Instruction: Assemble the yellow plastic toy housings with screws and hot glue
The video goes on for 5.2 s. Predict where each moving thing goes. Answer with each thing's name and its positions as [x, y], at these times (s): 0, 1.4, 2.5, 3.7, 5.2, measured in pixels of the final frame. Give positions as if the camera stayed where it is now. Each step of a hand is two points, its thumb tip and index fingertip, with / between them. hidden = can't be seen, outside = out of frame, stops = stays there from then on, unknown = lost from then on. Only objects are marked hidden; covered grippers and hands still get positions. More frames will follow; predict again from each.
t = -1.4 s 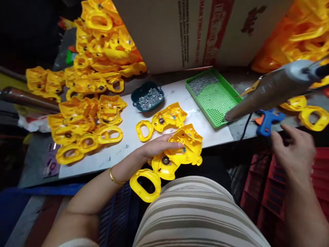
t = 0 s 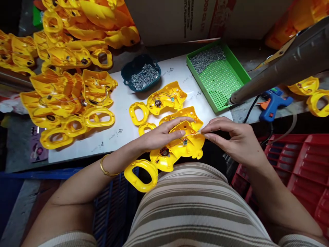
yellow toy housing with wiring: [169, 150] [167, 152] [179, 165] [181, 174] [179, 172]
left hand: [188, 134]/[195, 122] [190, 141]/[192, 134] [200, 156]/[198, 152] [196, 163]/[195, 157] [191, 165]/[191, 161]
right hand: [205, 135]/[202, 132] [198, 141]/[195, 141] [202, 155]/[198, 155] [198, 165]/[192, 152] [195, 168]/[189, 153]

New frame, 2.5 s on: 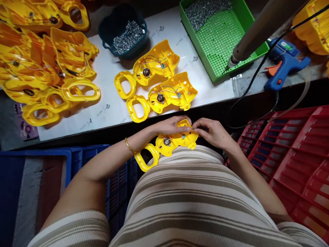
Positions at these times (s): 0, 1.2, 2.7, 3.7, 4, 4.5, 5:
yellow toy housing with wiring: [171, 141] [172, 149] [170, 146] stops
left hand: [192, 130]/[192, 127] [188, 137]/[187, 132] [182, 138]/[183, 135] [185, 141]/[183, 140] [183, 141]/[183, 140] stops
right hand: [196, 130]/[192, 131] [190, 139]/[185, 128] [186, 141]/[181, 128] [185, 139]/[179, 131] [184, 139]/[179, 131] [183, 139]/[177, 132] [183, 140]/[175, 131]

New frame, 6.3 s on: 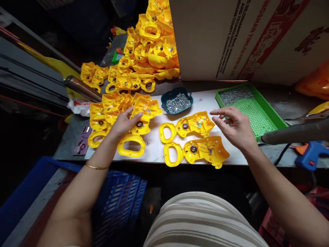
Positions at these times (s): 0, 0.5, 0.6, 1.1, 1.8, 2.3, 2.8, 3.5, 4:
yellow toy housing with wiring: [140, 122] [150, 122] stops
yellow toy housing with wiring: [189, 126] [189, 126] [189, 126] [189, 126] [197, 123] stops
left hand: [146, 114]/[145, 111] [147, 110]/[140, 101] [152, 112]/[148, 105] [181, 125]/[181, 122] [204, 120]/[205, 120] [209, 118]/[209, 117] stops
right hand: [212, 120]/[208, 116] [187, 120]/[187, 121] [186, 120]/[188, 122] [192, 119]/[191, 120] [209, 114]/[206, 115] [211, 112]/[211, 118] [210, 111]/[213, 121] [212, 115]/[215, 124] [212, 115]/[216, 124]

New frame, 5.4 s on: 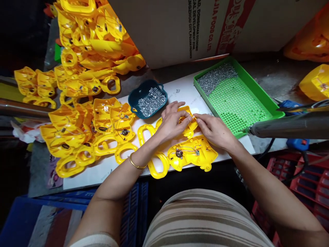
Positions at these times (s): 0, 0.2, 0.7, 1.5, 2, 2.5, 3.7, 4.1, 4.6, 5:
yellow toy housing with wiring: [176, 125] [176, 125] [174, 126] [171, 127] [172, 126] [167, 126] stops
yellow toy housing with wiring: [184, 153] [184, 153] [184, 153] [184, 153] [184, 153] [183, 156] [187, 156] [186, 156] [186, 156] [185, 162]
left hand: [191, 118]/[188, 121] [190, 119]/[189, 122] [188, 119]/[187, 122] [188, 120]/[184, 109] [188, 118]/[188, 110] [169, 122]/[171, 115] [205, 150]/[203, 151] [207, 150]/[203, 151] [207, 151]/[205, 152] [208, 159]/[204, 158]
right hand: [197, 121]/[190, 117] [197, 122]/[190, 117] [188, 117]/[186, 122] [184, 116]/[180, 115] [184, 114]/[180, 114] [173, 155]/[174, 154] [218, 151]/[211, 143] [215, 153]/[207, 143] [211, 150]/[204, 145] [207, 158]/[203, 149]

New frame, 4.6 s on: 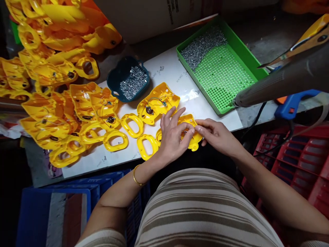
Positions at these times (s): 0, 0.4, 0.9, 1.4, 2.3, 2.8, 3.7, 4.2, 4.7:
yellow toy housing with wiring: [110, 117] [110, 117] [110, 117] [110, 117] [110, 117] [110, 117] [126, 136] [119, 130] [244, 154]
yellow toy housing with wiring: [153, 107] [153, 107] [153, 107] [153, 107] [160, 116] [164, 121] [126, 132] [117, 133] [265, 174]
yellow toy housing with wiring: [174, 137] [174, 143] [176, 160] [166, 156] [161, 112] [166, 115] [130, 125] [121, 131] [259, 165]
left hand: [194, 130]/[193, 131] [194, 137]/[192, 137] [192, 148]/[190, 133] [182, 146]/[180, 124] [158, 130]/[151, 125] [164, 140]/[167, 129] [131, 156]/[127, 147] unknown
right hand: [196, 128]/[191, 125] [193, 137]/[191, 129] [192, 146]/[187, 137] [183, 136]/[177, 129] [172, 136]/[175, 134] [165, 148]/[170, 146] [141, 146]/[141, 147] [134, 157]/[140, 145] outside

